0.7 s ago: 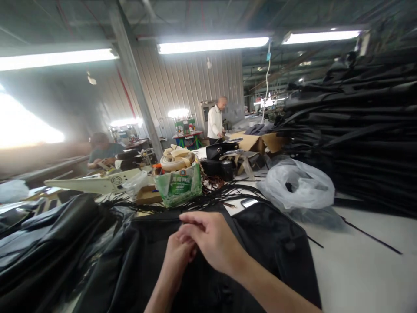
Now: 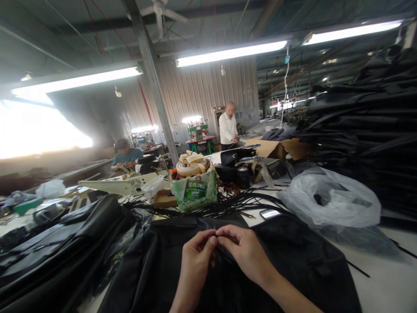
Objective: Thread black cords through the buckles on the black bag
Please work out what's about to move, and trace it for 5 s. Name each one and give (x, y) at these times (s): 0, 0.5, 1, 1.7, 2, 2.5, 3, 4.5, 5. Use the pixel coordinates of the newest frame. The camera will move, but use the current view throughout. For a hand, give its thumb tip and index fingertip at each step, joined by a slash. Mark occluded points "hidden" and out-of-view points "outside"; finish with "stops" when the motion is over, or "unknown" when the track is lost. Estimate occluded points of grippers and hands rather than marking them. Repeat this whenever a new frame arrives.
black cord: (216, 237) (219, 245) (216, 250) (213, 247) (213, 251) (211, 248) (218, 239) (217, 239) (218, 242)
black bag with buckles: (212, 274) (217, 291) (217, 291) (217, 291) (217, 291) (217, 291) (224, 287) (222, 291) (225, 292)
left hand: (219, 236)/(219, 233) (210, 233)/(207, 231) (210, 235)/(206, 231) (207, 233)/(203, 231) (208, 232)/(203, 231) (213, 236)/(208, 233) (221, 245)/(214, 236) (212, 243)/(212, 236) (214, 246)/(217, 242)
right hand: (217, 238)/(214, 239) (232, 227)/(225, 228) (226, 285)/(217, 262) (217, 250)/(223, 259) (218, 247)/(222, 249) (210, 262)/(210, 256) (219, 239)/(219, 237) (221, 239)/(219, 240) (221, 240)/(220, 242)

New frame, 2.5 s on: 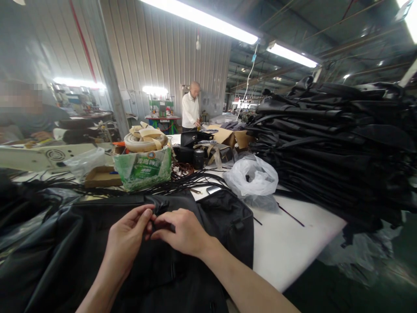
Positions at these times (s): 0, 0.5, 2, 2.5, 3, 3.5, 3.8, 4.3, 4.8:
black cord: (153, 221) (163, 212) (161, 212) (162, 215) (163, 216) (163, 218) stops
black bag with buckles: (150, 261) (157, 254) (155, 258) (158, 258) (159, 260) stops
left hand: (156, 210)/(154, 208) (164, 217)/(160, 209) (155, 216)/(157, 210) (157, 219)/(162, 215) (160, 220)/(165, 216) (161, 221)/(166, 218) (161, 222)/(168, 219) (163, 223)/(172, 222) (163, 223)/(169, 220)
right hand: (151, 234)/(151, 229) (163, 212)/(163, 210) (165, 211)/(163, 212) (166, 212)/(164, 214) (165, 214)/(163, 215) (166, 216)/(165, 217) (166, 217)/(165, 219) (165, 218)/(169, 220) (169, 215)/(168, 222)

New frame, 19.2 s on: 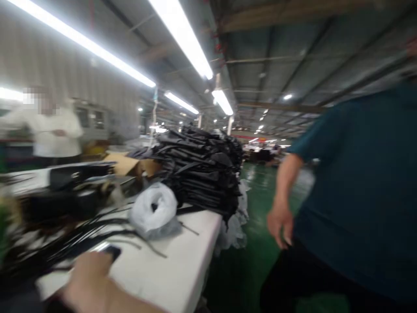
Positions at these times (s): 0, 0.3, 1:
black bag with buckles: (20, 291) outside outside

